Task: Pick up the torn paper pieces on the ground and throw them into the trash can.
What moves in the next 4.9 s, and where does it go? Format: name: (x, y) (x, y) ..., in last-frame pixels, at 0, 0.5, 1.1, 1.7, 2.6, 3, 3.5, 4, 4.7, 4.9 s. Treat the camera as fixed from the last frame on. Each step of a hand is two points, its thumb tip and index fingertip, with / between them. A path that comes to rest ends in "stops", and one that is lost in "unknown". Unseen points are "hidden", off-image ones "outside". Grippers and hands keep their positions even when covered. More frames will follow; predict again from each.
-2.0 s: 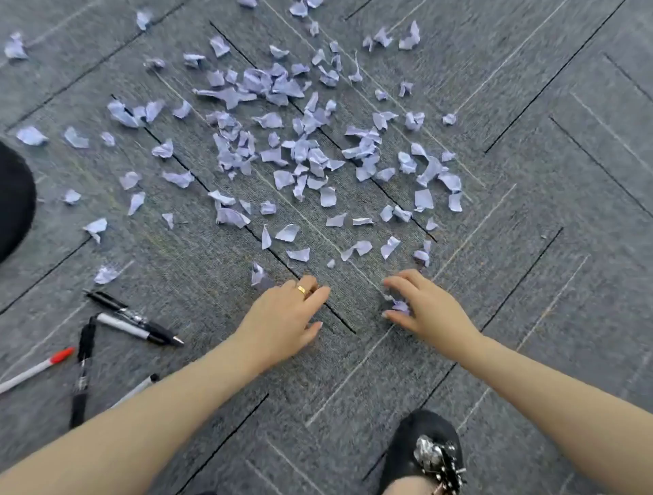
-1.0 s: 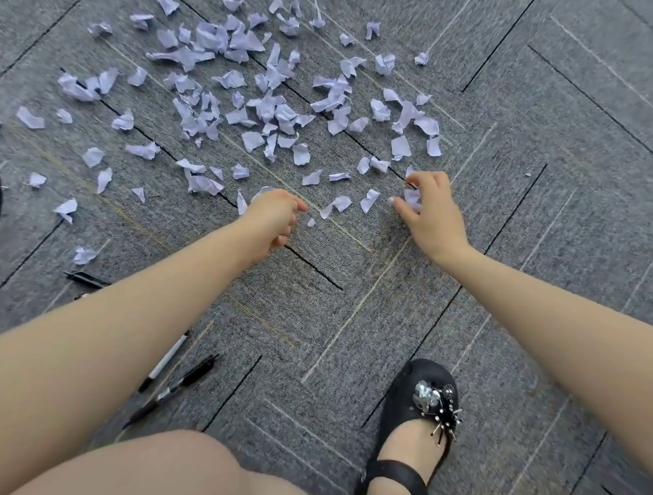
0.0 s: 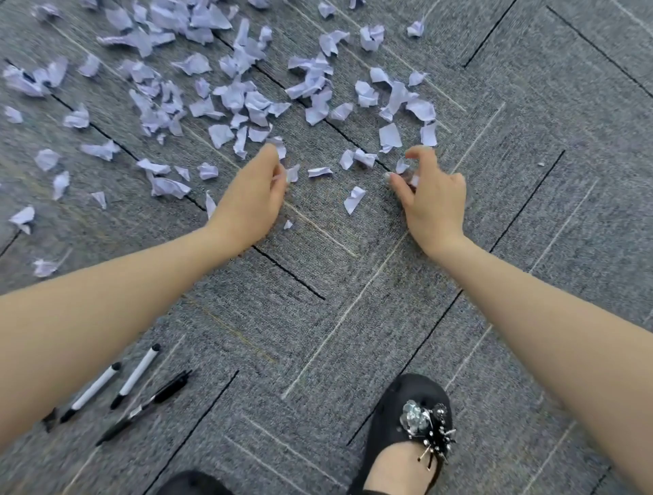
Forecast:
bunch of torn paper pieces: (413, 181) (362, 188) hidden hidden hidden hidden (231, 197) (249, 210) (12, 120) hidden
bunch of torn paper pieces: hidden hidden hidden (185, 240) hidden hidden (158, 204) (174, 178) outside hidden
left hand: (285, 172)/(282, 181) (296, 218)/(281, 212) (255, 236)/(268, 239) (221, 260)/(198, 241) (219, 210)/(216, 193) (209, 217)/(195, 222) (129, 198)/(157, 179) (179, 166)/(159, 167) outside unknown
right hand: (395, 167)/(407, 159) (363, 182)/(365, 182) (358, 191)/(358, 202) (245, 193)/(241, 194) (244, 197)/(255, 201) (235, 203)/(247, 207) (207, 195)/(224, 171) (242, 194)/(263, 177) (28, 102)/(19, 128) unknown

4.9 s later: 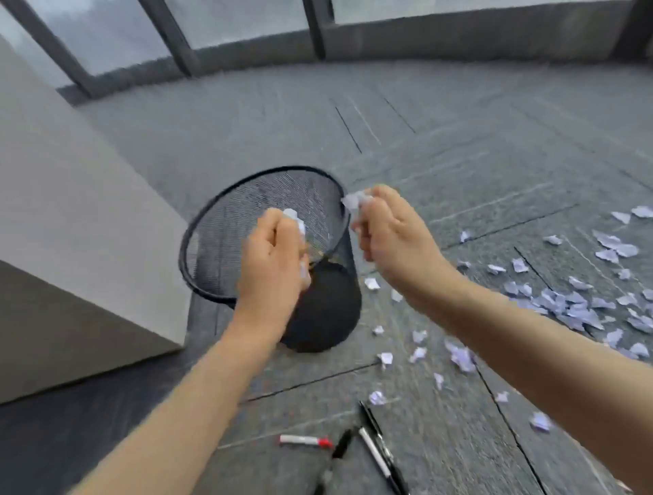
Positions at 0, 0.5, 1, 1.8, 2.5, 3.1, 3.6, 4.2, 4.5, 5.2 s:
bunch of torn paper pieces: hidden hidden hidden hidden hidden (632, 481) outside outside outside outside
bunch of torn paper pieces: hidden hidden hidden hidden hidden hidden (559, 476) (625, 482) outside (598, 459)
left hand: (290, 211)/(294, 234) (247, 243)/(251, 245) (401, 362)/(395, 347) (411, 371)/(404, 356) (486, 377)/(472, 356) (535, 410)/(511, 423) (556, 461)/(537, 474) outside outside (605, 458)/(602, 468)
right hand: (355, 198)/(357, 216) (302, 211)/(284, 215) (487, 383)/(480, 375) (583, 474)/(576, 453) outside/(629, 490) (643, 486)/(633, 469) outside outside outside outside

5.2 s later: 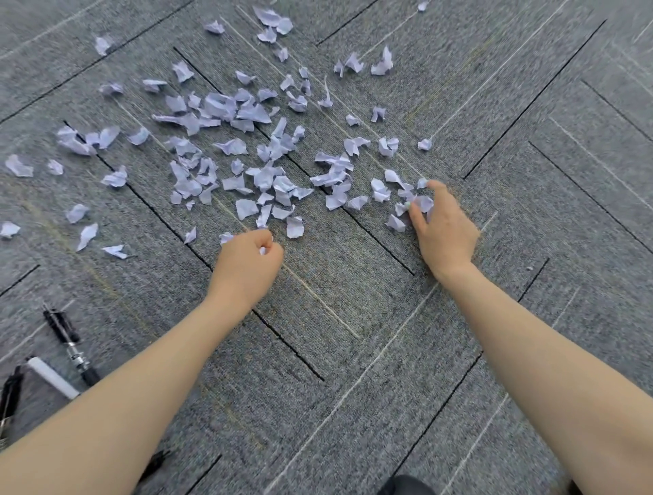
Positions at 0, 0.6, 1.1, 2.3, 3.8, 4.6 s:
bunch of torn paper pieces: (422, 204) (412, 191) hidden hidden hidden hidden
bunch of torn paper pieces: (263, 250) (247, 261) hidden hidden hidden hidden
bunch of torn paper pieces: hidden hidden hidden hidden (286, 185) (317, 177)
bunch of torn paper pieces: hidden hidden hidden hidden (245, 210) (263, 245)
left hand: (273, 246)/(261, 258) (255, 265)/(246, 269) unknown
right hand: (414, 199)/(431, 183) (413, 201)/(408, 202) unknown

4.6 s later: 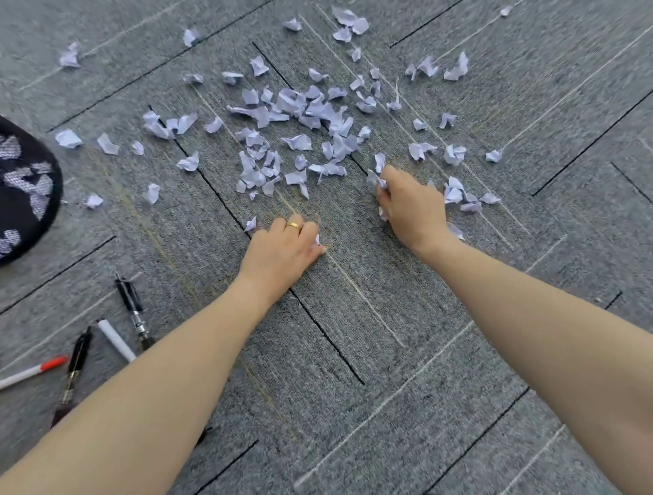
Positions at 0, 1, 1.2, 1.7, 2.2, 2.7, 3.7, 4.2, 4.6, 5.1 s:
bunch of torn paper pieces: hidden hidden hidden hidden hidden hidden (499, 148) (489, 160) (494, 169) (435, 166)
bunch of torn paper pieces: hidden hidden hidden hidden hidden (445, 164) (499, 118) (502, 119) (467, 121) (408, 125)

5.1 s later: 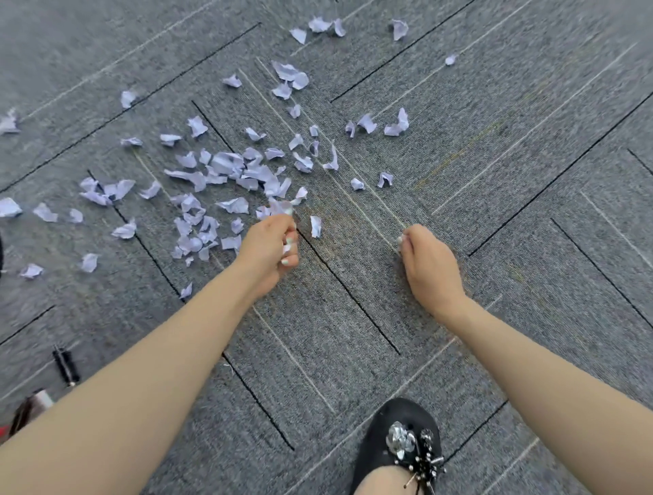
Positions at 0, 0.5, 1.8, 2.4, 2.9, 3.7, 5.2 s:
bunch of torn paper pieces: (371, 229) (315, 226) (269, 227) hidden hidden hidden hidden
bunch of torn paper pieces: (286, 250) (150, 257) outside hidden hidden hidden hidden
left hand: (290, 220)/(296, 224) (187, 249)/(203, 264) (127, 258)/(139, 266) unknown
right hand: (401, 234)/(404, 252) (308, 224)/(316, 217) (260, 225)/(266, 229) unknown

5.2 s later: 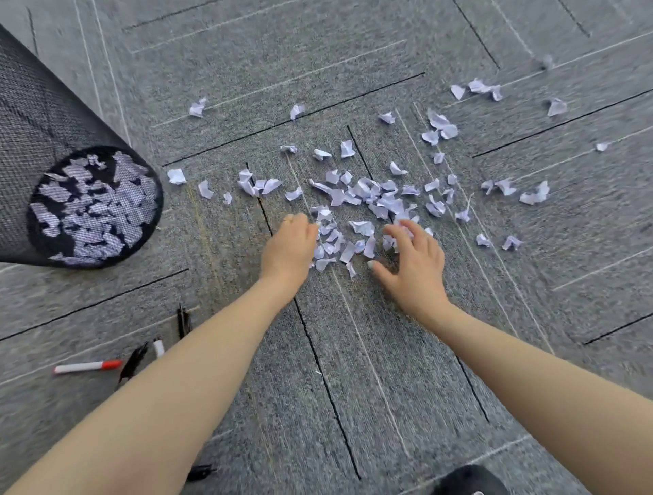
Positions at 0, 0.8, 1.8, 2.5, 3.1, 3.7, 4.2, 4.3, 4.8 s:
bunch of torn paper pieces: (317, 250) (332, 232) (257, 168) outside hidden hidden hidden hidden hidden
bunch of torn paper pieces: (392, 240) (448, 207) (400, 184) hidden hidden hidden hidden hidden hidden
torn paper piece: (548, 62) (548, 62) (548, 62) (548, 62) (548, 62) (548, 62) (548, 62) (548, 62) (540, 76)
left hand: (317, 221)/(306, 238) (328, 233)/(330, 243) (249, 144)/(240, 156) outside outside (403, 273)/(400, 256) (457, 223)/(483, 185) (450, 222)/(482, 187) (442, 216)/(480, 189)
right hand: (372, 262)/(386, 228) (448, 207)/(438, 206) (397, 186)/(400, 204) outside outside (483, 201)/(472, 197) (572, 129)/(562, 124) (573, 96)/(567, 90) (555, 79)/(535, 77)

